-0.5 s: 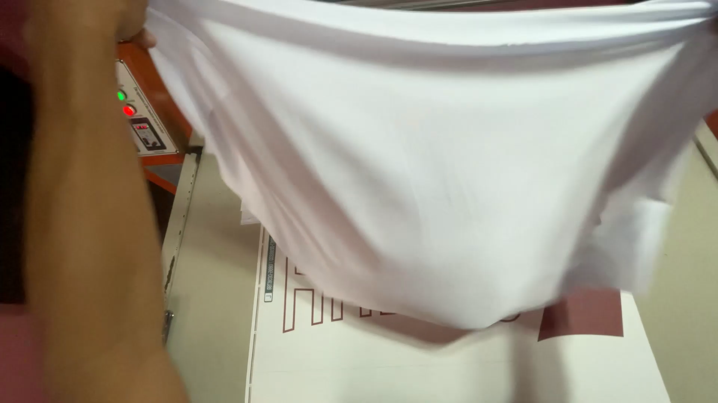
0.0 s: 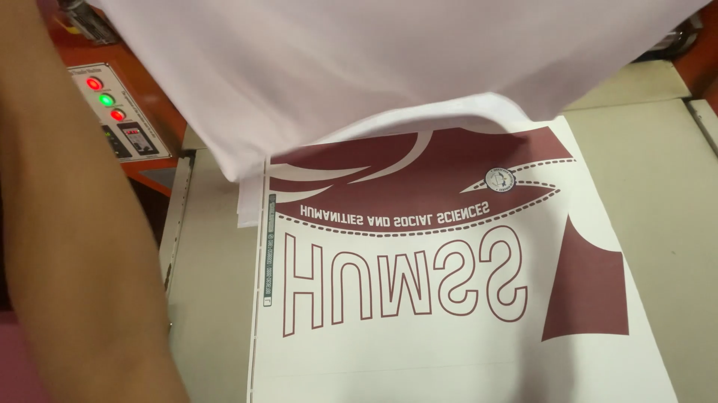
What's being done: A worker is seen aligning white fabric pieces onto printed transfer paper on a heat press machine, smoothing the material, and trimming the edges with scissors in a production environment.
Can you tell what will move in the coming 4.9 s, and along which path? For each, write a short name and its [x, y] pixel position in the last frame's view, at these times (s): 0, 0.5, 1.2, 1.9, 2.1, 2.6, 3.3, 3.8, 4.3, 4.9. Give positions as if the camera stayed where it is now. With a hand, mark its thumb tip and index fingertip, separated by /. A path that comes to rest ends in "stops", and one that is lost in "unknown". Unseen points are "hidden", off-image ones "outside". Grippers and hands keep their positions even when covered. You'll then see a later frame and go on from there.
white fabric piece: hidden [419, 144] [422, 197] [426, 208] [427, 213] [431, 230] [427, 250] [437, 240] [427, 221] [430, 225]

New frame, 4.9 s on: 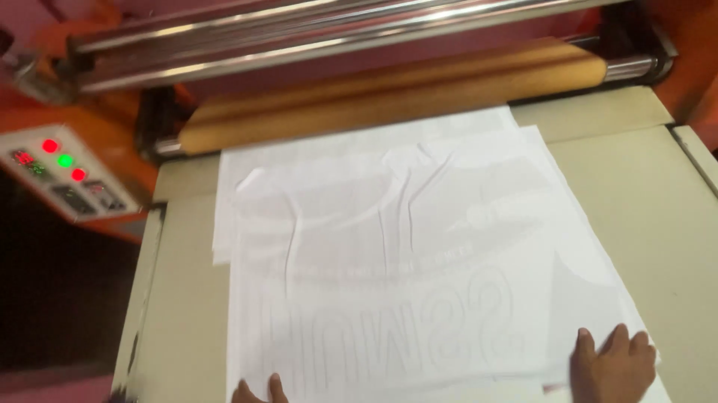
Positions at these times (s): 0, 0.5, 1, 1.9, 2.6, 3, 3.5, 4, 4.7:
white fabric piece: [415, 263] [415, 264] [414, 275] [417, 290] [422, 289] [426, 292] [420, 300] [421, 297] [428, 300]
left hand: [276, 370]/[242, 371] [255, 388]/[235, 400] [254, 386]/[233, 402] outside outside outside outside outside outside
right hand: [581, 327]/[611, 333] [621, 335]/[635, 339] [626, 352]/[632, 360] [623, 346]/[631, 347] [636, 367]/[643, 370] [653, 372]/[654, 368] [636, 379]/[665, 396] [655, 391]/[670, 397] outside

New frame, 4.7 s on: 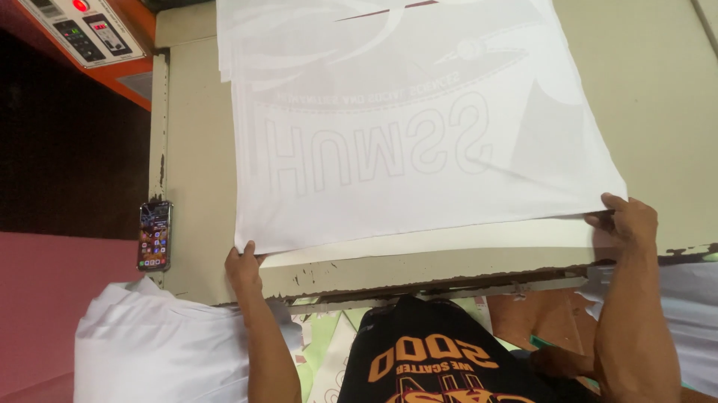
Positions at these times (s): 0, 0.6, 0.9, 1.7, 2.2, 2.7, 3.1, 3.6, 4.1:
white fabric piece: [417, 123] [419, 137] [419, 137] [423, 143] [422, 146] [416, 138] [417, 145] [424, 141] [421, 147]
left hand: [249, 245]/[241, 249] [247, 263]/[247, 263] [250, 261]/[236, 283] [250, 272]/[237, 280] [251, 283]/[249, 287] [251, 281]/[245, 280] [250, 282]/[247, 281] stops
right hand: [603, 199]/[607, 205] [617, 212]/[627, 215] [612, 214]/[621, 217] [621, 219]/[636, 223] [624, 218]/[621, 224] [610, 220]/[630, 229] [612, 218]/[625, 232] [610, 221]/[623, 231] [616, 223]/[633, 232]

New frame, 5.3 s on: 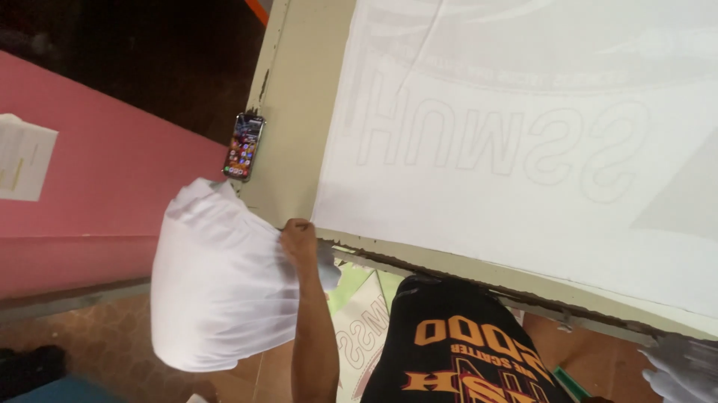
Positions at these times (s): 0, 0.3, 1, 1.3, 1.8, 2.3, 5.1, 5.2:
maroon HUMSS printed transfer paper: [533, 123] [533, 123] [552, 130] [551, 131] [548, 132] [542, 135] [528, 123] [528, 123]
white fabric piece: [533, 132] [549, 134] [548, 139] [549, 141] [545, 143] [538, 145] outside outside
left hand: [308, 225]/[305, 223] [327, 213]/[322, 206] [318, 213]/[314, 214] [314, 217]/[313, 218] [314, 218]/[311, 218] [311, 219]/[310, 220] [295, 34]/[293, 31] [309, 49]/[308, 48]

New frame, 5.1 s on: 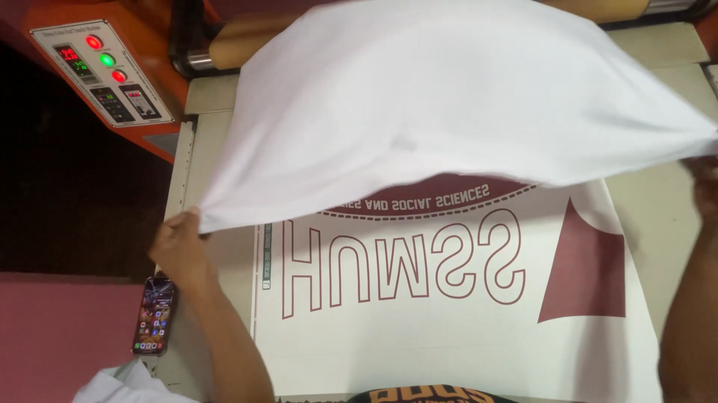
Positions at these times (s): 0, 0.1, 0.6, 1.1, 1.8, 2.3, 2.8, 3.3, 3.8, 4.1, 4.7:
white fabric piece: [438, 101] [431, 113] [414, 164] [417, 177] [417, 205] [411, 206] [421, 210] [423, 193] [418, 202] [415, 202] [426, 210]
left hand: [197, 214]/[195, 213] [214, 221]/[213, 220] [256, 250]/[245, 250] [251, 277]/[252, 278] [265, 292]/[243, 296] unknown
right hand: outside/[699, 121] [691, 165]/[688, 153] [594, 207]/[607, 202] [615, 231]/[622, 237] [611, 188]/[605, 184] [535, 98]/[557, 88] [572, 160]/[584, 142] [633, 263]/[634, 262] [615, 248]/[638, 277] [635, 276]/[643, 282] [630, 288]/[639, 293]

